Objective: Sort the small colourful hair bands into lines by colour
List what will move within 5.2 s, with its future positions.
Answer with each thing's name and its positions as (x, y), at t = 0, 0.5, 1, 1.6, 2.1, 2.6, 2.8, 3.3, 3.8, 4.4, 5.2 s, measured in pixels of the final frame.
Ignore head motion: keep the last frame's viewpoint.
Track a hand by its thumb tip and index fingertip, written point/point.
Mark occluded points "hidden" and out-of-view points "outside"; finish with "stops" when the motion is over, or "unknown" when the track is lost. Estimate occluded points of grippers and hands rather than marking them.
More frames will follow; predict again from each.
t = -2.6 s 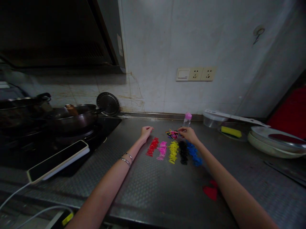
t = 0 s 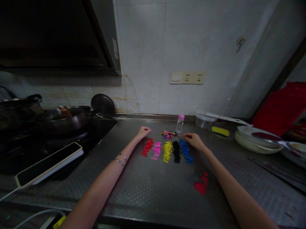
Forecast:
small pink hair band: hidden hidden hidden hidden (165, 134) (158, 135) (159, 136) hidden hidden hidden hidden
left hand: (151, 130)/(152, 132) (162, 137)/(163, 137) (159, 135)/(159, 136) (154, 134)/(155, 135) (152, 131)/(153, 132) (151, 132)/(152, 133) (151, 132)/(152, 133) (157, 134)/(158, 134) (161, 133)/(161, 134) (166, 141)/(168, 142) (153, 128)/(154, 130)
right hand: (185, 138)/(182, 137) (185, 138)/(182, 137) (185, 138)/(182, 137) (175, 137)/(172, 136) (168, 137)/(165, 136) (162, 138)/(157, 136) (163, 138)/(158, 136) (176, 131)/(174, 129) (176, 133)/(174, 132) (173, 138)/(169, 138) (171, 136)/(170, 137)

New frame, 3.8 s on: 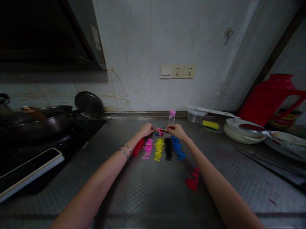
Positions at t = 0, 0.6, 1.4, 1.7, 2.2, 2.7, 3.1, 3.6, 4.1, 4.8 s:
small pink hair band: hidden (162, 134) (162, 133) (150, 134) (146, 135) hidden hidden hidden hidden hidden
left hand: (153, 131)/(153, 131) (157, 139)/(160, 140) (144, 127)/(145, 128) (141, 128)/(142, 129) (140, 130)/(141, 131) (140, 129)/(141, 130) (139, 129)/(141, 129) (139, 128)/(141, 129) (153, 131)/(153, 131) (150, 132)/(152, 133)
right hand: (168, 130)/(166, 129) (165, 135)/(161, 135) (163, 134)/(162, 134) (152, 133)/(151, 134) (147, 135)/(146, 135) (173, 133)/(172, 134) (177, 133)/(176, 133) stops

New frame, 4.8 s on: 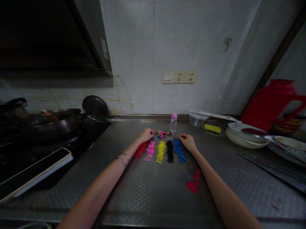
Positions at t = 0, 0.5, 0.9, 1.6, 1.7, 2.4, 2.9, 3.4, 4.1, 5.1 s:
small black hair band: (154, 134) (168, 141) hidden hidden hidden hidden hidden hidden hidden hidden
left hand: (152, 135)/(154, 136) (167, 142)/(169, 142) (150, 134)/(151, 133) (138, 135)/(139, 135) (138, 135)/(138, 135) (137, 135)/(138, 136) (136, 136)/(138, 136) (136, 136)/(137, 136) (136, 135)/(137, 136) (146, 134)/(148, 134)
right hand: (179, 137)/(178, 137) (180, 137)/(178, 137) (180, 137)/(178, 138) (180, 138)/(178, 138) (180, 138)/(178, 138) (176, 136)/(174, 136) (171, 135)/(170, 134) (171, 134)/(171, 134) unknown

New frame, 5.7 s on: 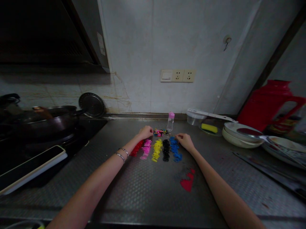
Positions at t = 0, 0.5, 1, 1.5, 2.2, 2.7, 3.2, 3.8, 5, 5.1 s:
small blue hair band: (153, 134) (172, 135) (173, 138) hidden hidden hidden hidden hidden hidden hidden
small black hair band: hidden hidden hidden hidden (154, 135) (155, 134) (166, 140) hidden hidden hidden
small pink hair band: hidden hidden hidden hidden hidden hidden hidden (162, 133) (156, 130) (152, 133)
left hand: (152, 134)/(153, 134) (170, 135)/(171, 135) (172, 137)/(173, 137) (149, 129)/(150, 130) (153, 136)/(154, 136) (153, 134)/(154, 135) (164, 140)/(165, 141) (148, 128)/(149, 129) (144, 128)/(145, 129) (144, 128)/(146, 129)
right hand: (176, 136)/(175, 139) (177, 136)/(176, 138) (178, 135)/(177, 138) (179, 139)/(175, 137) (176, 137)/(173, 135) (176, 136)/(173, 134) (170, 134)/(168, 134) (163, 135)/(160, 133) (159, 133)/(155, 130) (156, 136)/(151, 132)

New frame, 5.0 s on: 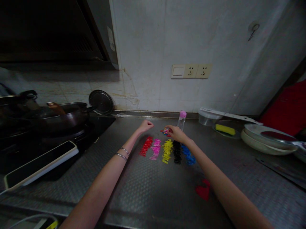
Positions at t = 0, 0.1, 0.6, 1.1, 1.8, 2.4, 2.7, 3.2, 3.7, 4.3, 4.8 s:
small red hair band: hidden hidden hidden (168, 133) (158, 133) (147, 137) hidden hidden hidden hidden hidden
small black hair band: hidden hidden hidden hidden hidden (170, 133) (173, 132) (178, 141) hidden hidden hidden
left hand: (153, 126)/(154, 127) (153, 127)/(154, 128) (157, 129)/(158, 130) (167, 136)/(168, 136) (156, 133)/(158, 134) (146, 136)/(147, 137) (146, 134)/(147, 135) (148, 133)/(148, 135) (152, 133)/(154, 134) (166, 133)/(165, 134) (164, 134)/(165, 135)
right hand: (169, 132)/(165, 129) (166, 135)/(161, 131) (173, 131)/(168, 126) (178, 132)/(174, 131) (178, 132)/(174, 132) (173, 135)/(168, 135) (175, 135)/(171, 134) (183, 142)/(178, 142) (185, 140)/(179, 138) stops

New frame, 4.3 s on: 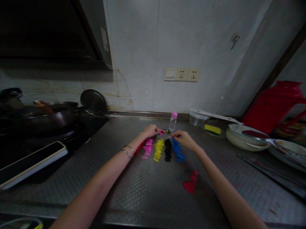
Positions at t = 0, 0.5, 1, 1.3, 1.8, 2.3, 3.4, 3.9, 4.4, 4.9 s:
small pink hair band: hidden hidden hidden hidden (161, 132) (161, 131) (162, 129) (152, 141) (151, 145) hidden
left hand: (159, 133)/(158, 134) (156, 134)/(158, 135) (153, 134)/(156, 134) (143, 127)/(145, 127) (142, 127)/(143, 128) stops
right hand: (176, 138)/(171, 138) (176, 138)/(171, 138) (176, 139)/(172, 138) (171, 136)/(167, 136) (161, 134)/(160, 133) (161, 133)/(161, 133) (164, 130)/(162, 130) (154, 143)/(152, 144) (155, 144)/(153, 145) (178, 137)/(177, 139)

